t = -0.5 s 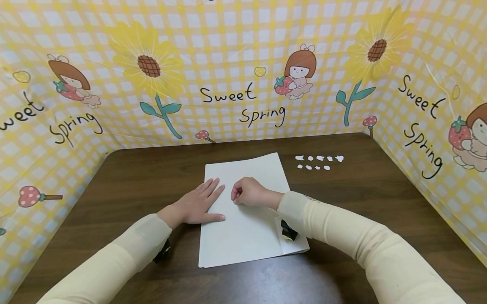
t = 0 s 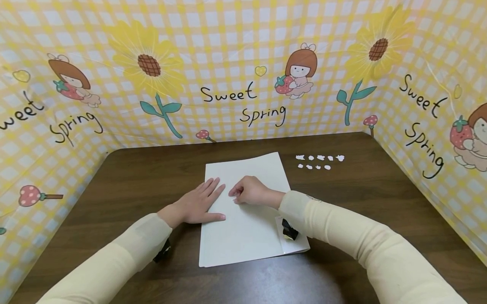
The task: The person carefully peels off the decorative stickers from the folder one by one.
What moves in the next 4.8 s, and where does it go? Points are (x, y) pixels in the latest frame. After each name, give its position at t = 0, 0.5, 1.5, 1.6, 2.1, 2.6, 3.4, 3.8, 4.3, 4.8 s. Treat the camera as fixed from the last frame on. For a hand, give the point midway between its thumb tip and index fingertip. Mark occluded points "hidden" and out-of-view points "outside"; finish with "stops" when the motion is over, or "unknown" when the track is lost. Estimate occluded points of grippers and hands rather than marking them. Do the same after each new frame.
small white sticker: hidden (233, 200) (239, 196) (240, 194) (252, 185) (268, 175) (300, 164) (318, 161) (332, 161) (337, 164)
right hand: (225, 199) (225, 200) (233, 194) (234, 193) (245, 183) (260, 174) (292, 165) (309, 161) (323, 161) (327, 164)

